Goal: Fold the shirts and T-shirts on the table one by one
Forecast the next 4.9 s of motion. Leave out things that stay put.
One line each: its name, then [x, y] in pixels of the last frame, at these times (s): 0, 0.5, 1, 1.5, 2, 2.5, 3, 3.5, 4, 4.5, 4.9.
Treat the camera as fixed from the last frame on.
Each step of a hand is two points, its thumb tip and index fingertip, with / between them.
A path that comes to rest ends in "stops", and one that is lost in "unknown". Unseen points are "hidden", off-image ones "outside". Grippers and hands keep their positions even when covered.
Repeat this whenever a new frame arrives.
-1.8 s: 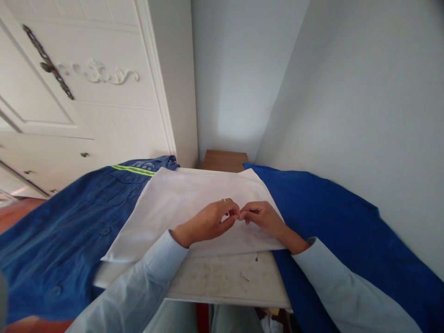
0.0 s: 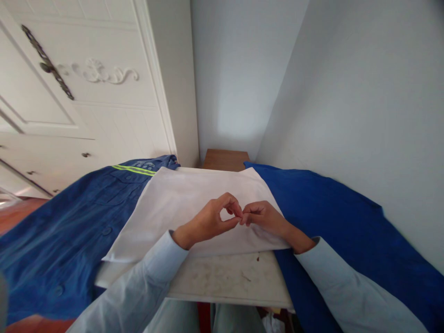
left hand: [241, 219]/[239, 214] [238, 221]/[238, 217] [240, 216]/[238, 215] [236, 217]/[235, 216] [234, 217]/[240, 222] [235, 218]/[239, 221] [234, 219]/[241, 221] [241, 214]/[240, 208] [233, 216]/[240, 215] [228, 209]/[233, 208] [230, 217]/[236, 213]
right hand: [240, 218]/[242, 224] [241, 218]/[241, 225] [241, 215]/[242, 222] [241, 215]/[241, 223] [242, 216]/[242, 223] [243, 216]/[242, 224] [240, 217]/[243, 223] [240, 212]/[243, 219] [240, 215]/[245, 222] [246, 203]/[246, 206] [248, 200]/[246, 203]

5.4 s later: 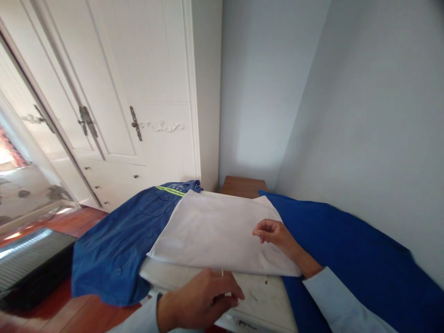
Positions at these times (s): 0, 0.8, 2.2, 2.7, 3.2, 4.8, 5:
left hand: [235, 304]/[244, 307] outside [170, 250]/[173, 251] [176, 235]/[175, 239] [168, 248]/[172, 238] [172, 228]/[173, 217] [177, 223]/[177, 212]
right hand: [253, 232]/[257, 234] [254, 238]/[260, 239] [213, 293]/[215, 280] [214, 249]/[213, 253] [283, 232]/[280, 230] [252, 201]/[250, 199] [263, 189]/[258, 187]

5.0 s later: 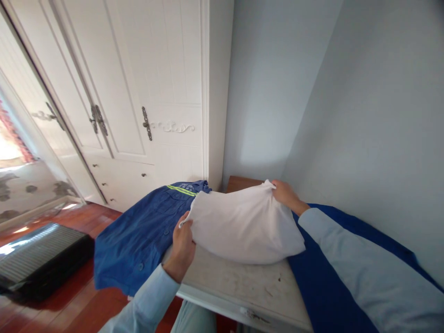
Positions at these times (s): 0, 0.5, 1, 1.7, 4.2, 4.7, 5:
folded white T-shirt: [240, 225] [326, 232] [385, 271] [370, 292] [376, 282] [384, 282] [381, 278]
left hand: [195, 222]/[194, 212] [260, 222]/[257, 213] [285, 213]/[282, 207] unknown
right hand: [273, 190]/[268, 189] [371, 180]/[361, 179] outside outside unknown

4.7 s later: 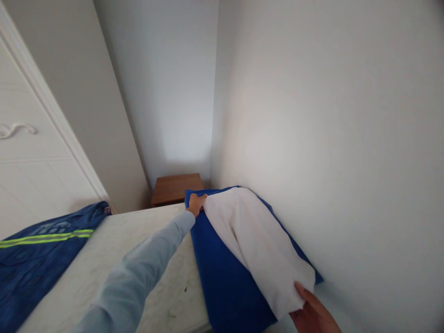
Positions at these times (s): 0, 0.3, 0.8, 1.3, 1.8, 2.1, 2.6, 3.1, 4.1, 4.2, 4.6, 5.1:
folded white T-shirt: [258, 242] [255, 242] [257, 240] [257, 244] [255, 249] [258, 260] [256, 263] [247, 269] [244, 263] [244, 262] [245, 257] [240, 253]
left hand: [204, 192]/[202, 194] [211, 215]/[210, 213] [245, 249]/[251, 258] unknown
right hand: [295, 282]/[286, 275] [298, 274]/[290, 265] [296, 255]/[293, 251] [301, 257]/[300, 252] [301, 264]/[294, 260] [295, 288]/[296, 277] [313, 298]/[315, 293] [237, 240]/[238, 230] unknown

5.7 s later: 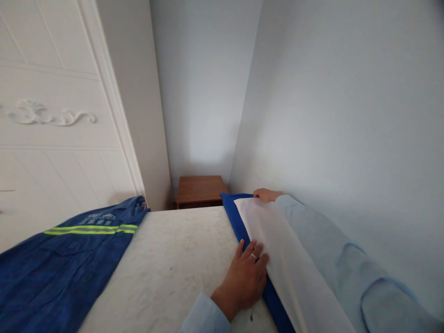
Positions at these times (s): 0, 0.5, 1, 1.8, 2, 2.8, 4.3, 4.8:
folded white T-shirt: [295, 262] [294, 258] [292, 254] [307, 267] stops
left hand: [267, 273]/[271, 257] [271, 274]/[272, 257] [270, 274]/[269, 254] [272, 274]/[269, 254] [271, 274]/[269, 255] [267, 267]/[265, 251] [262, 272]/[261, 276] unknown

